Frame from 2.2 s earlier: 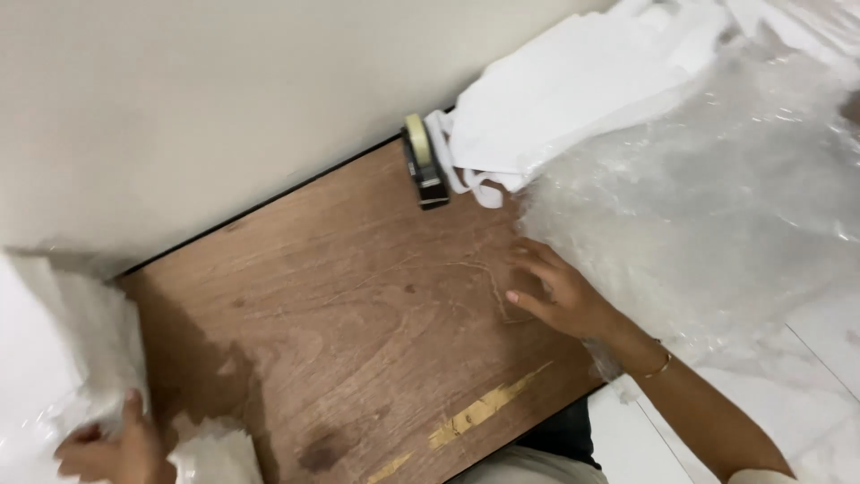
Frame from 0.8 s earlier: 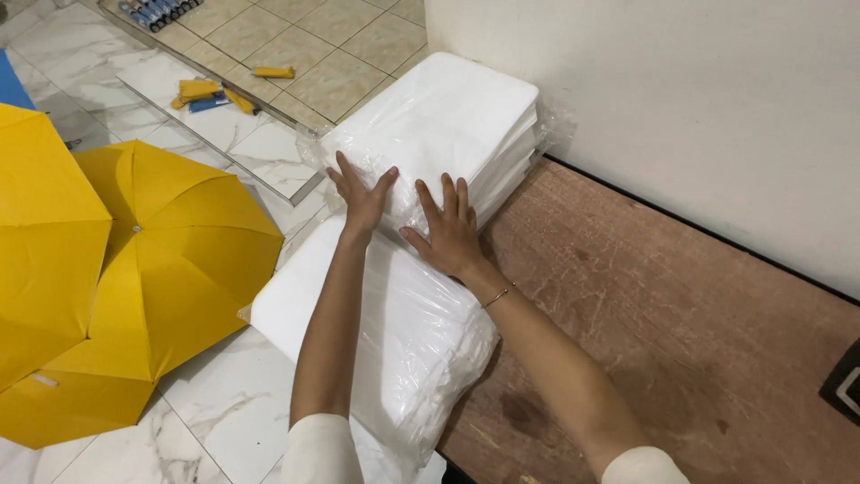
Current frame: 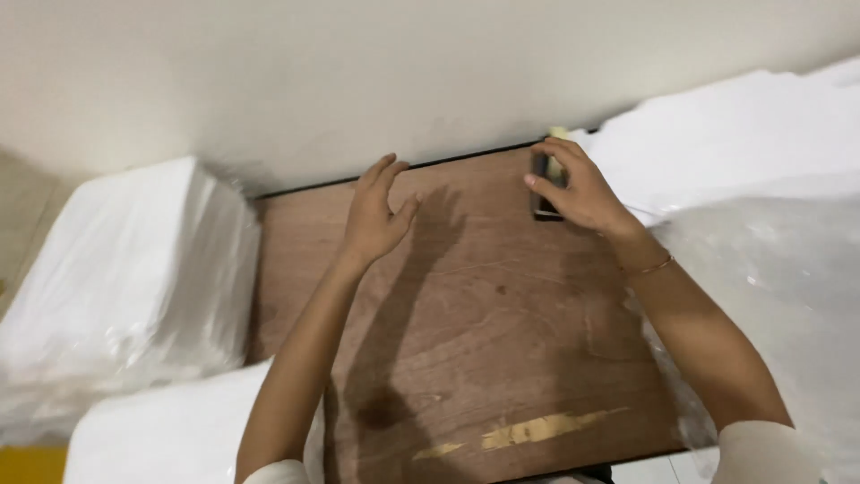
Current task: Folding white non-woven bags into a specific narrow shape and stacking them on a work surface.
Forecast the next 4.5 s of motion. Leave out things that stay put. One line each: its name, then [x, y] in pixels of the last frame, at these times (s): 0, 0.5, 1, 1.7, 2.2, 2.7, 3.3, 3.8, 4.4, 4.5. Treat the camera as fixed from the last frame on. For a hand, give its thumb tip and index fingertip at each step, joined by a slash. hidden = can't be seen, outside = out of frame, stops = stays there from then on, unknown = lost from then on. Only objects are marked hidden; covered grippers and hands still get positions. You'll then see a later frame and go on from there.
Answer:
white non-woven bag: [705, 141] [705, 141] [705, 141] [724, 126] [683, 125] [627, 43] [566, 104] [579, 113] [557, 122] [554, 123]
left hand: [418, 194]/[405, 162] [606, 204]/[623, 181] [606, 198]/[600, 152] [623, 151]/[629, 126] [648, 93]/[666, 76] outside outside/[528, 3] [562, 12]/outside [542, 36]/outside [541, 34]/outside
right hand: [526, 176]/[532, 147] [655, 209]/[673, 187] [643, 229]/[651, 203] [633, 219]/[656, 193] [652, 182]/[687, 146] [775, 166]/[795, 158] [818, 220]/[855, 210] [724, 199]/[720, 192] [699, 211]/[708, 209] [728, 206]/[731, 206]

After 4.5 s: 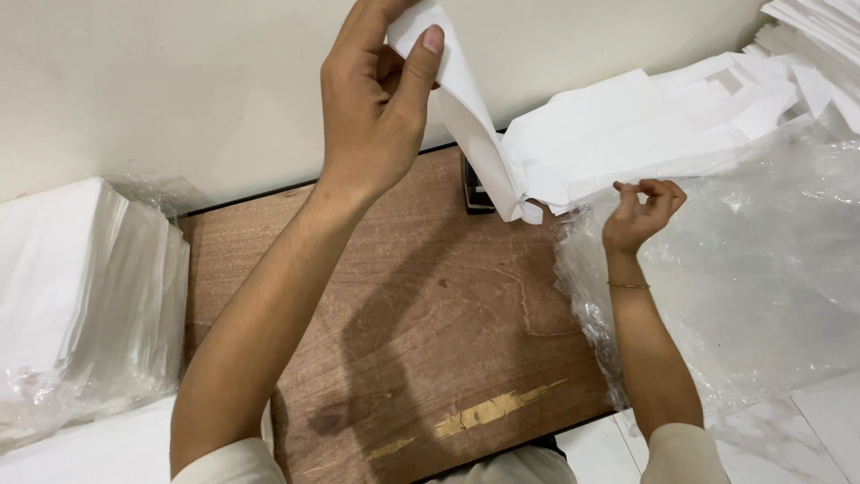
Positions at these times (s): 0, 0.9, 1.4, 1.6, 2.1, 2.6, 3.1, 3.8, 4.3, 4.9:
white non-woven bag: [465, 114] [460, 132] [539, 138] [561, 149] [556, 162] [508, 211] [502, 215] [380, 148] [392, 207] [390, 252]
left hand: [433, 30]/outside [447, 67]/[445, 20] [535, 112]/[547, 60] [562, 132]/[575, 85] [615, 177]/[634, 135] [612, 238]/[645, 221] [598, 241]/[620, 232] [236, 76]/[199, 8] [285, 60]/[275, 67] [247, 148]/[237, 146]
right hand: [633, 186]/[635, 186] [601, 207]/[587, 214] [592, 203]/[596, 193] [651, 213]/[668, 203] [670, 205]/[646, 211] [705, 216]/[671, 213] [691, 202]/[678, 205] [436, 317]/[495, 227] [467, 257]/[467, 258] [434, 379]/[429, 330]

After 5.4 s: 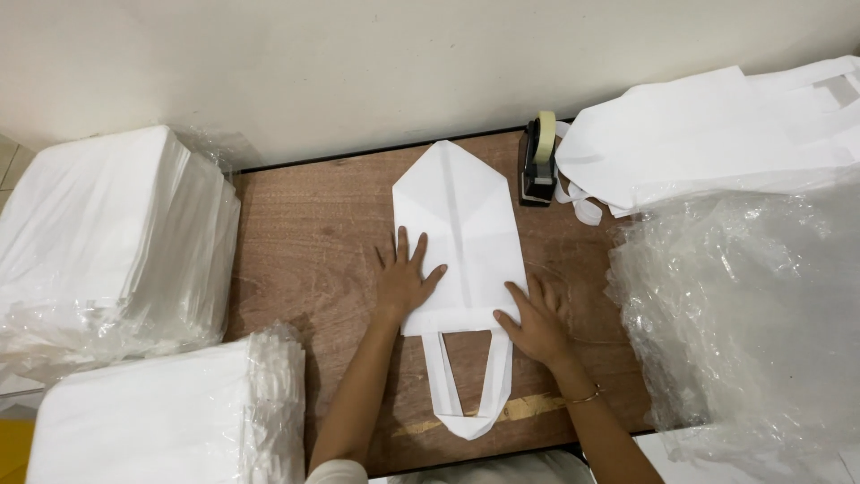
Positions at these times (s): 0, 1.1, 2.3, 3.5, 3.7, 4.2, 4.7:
white non-woven bag: [458, 246] [457, 249] [489, 247] hidden hidden hidden hidden
white non-woven bag: [665, 132] [672, 134] [626, 75] [452, 255] stops
left hand: [446, 264]/[424, 239] [509, 234]/[495, 203] [612, 164]/[625, 124] [405, 240]/[382, 229] [405, 236]/[384, 230] [401, 235]/[384, 233] [397, 241]/[397, 248]
right hand: [495, 309]/[507, 281] [575, 196]/[586, 180] [808, 73]/[809, 42] [520, 316]/[523, 296] [524, 308]/[528, 292] [523, 300]/[529, 285] [522, 303]/[525, 283]

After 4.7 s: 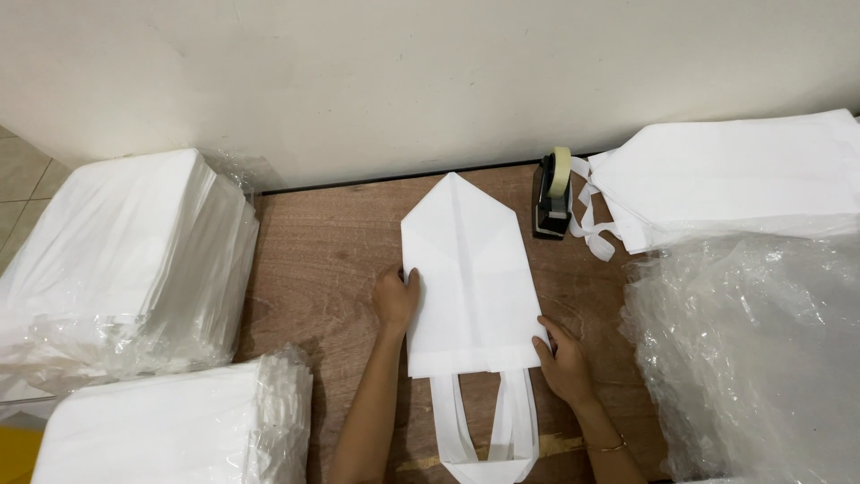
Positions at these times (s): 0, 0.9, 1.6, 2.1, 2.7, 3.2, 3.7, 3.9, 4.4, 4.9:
black tape dispenser: [552, 195] [552, 195] [552, 195] [552, 195] [552, 195] [552, 195] [552, 195] [552, 195] [560, 192] [566, 183]
left hand: [412, 270]/[411, 277] [409, 271]/[404, 286] [413, 265]/[410, 277] [404, 280]/[401, 286] [410, 271]/[400, 269] [411, 273]/[399, 270] [411, 273]/[398, 265] [440, 258]/[423, 237] [543, 248]/[544, 211] [553, 253]/[553, 207]
right hand: [537, 339]/[540, 318] [537, 336]/[531, 320] [528, 332]/[534, 309] [529, 323]/[532, 303] [527, 333]/[533, 313] [526, 328]/[533, 309] [530, 295]/[543, 280] [536, 265]/[564, 245] [543, 226]/[572, 208] [557, 217]/[579, 199]

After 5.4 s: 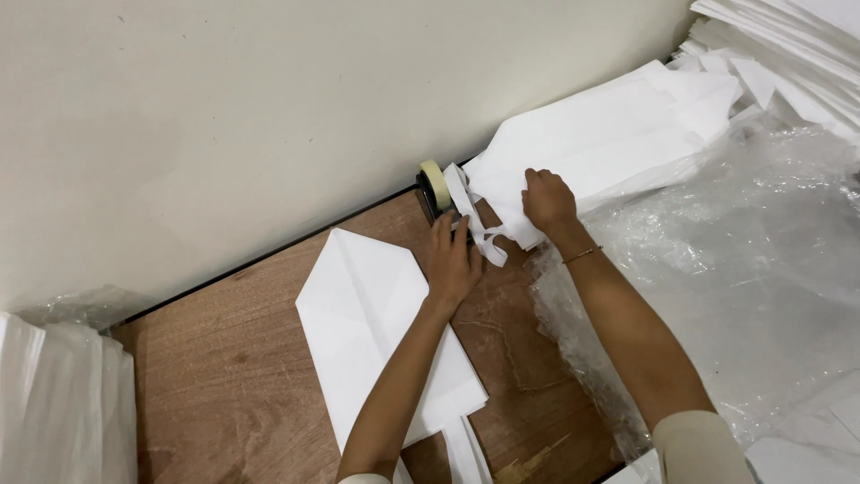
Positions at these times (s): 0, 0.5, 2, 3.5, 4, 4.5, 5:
white non-woven bag: [580, 151] [579, 148] [360, 195] [383, 345] stops
left hand: [471, 246]/[466, 214] [494, 251]/[495, 222] [265, 198]/[249, 193] [330, 347]/[296, 336] [333, 347]/[300, 332] [377, 334]/[355, 307] unknown
right hand: [527, 192]/[530, 181] [524, 216]/[533, 195] [504, 222]/[505, 175] [464, 467]/[450, 436] [468, 470]/[460, 431] [394, 435]/[393, 393] outside/[391, 441]

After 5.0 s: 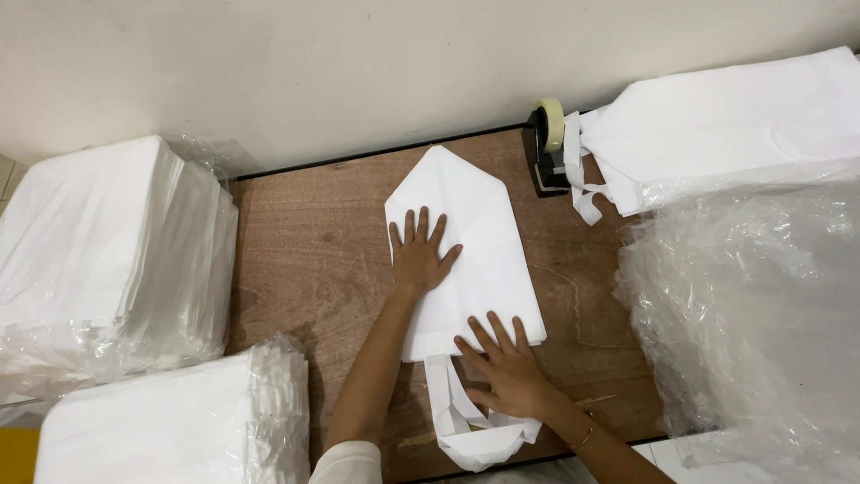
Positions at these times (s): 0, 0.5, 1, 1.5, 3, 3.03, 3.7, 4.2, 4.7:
white non-woven bag: [719, 125] [719, 125] [719, 125] [719, 125] [733, 118] [734, 115] outside [631, 119] [447, 228]
right hand: [465, 394]/[456, 339] [470, 443]/[460, 429] [471, 438]/[461, 419] [454, 335]/[455, 296] [641, 160]/[638, 159] [650, 153]/[647, 150] outside outside [513, 367]/[526, 309]

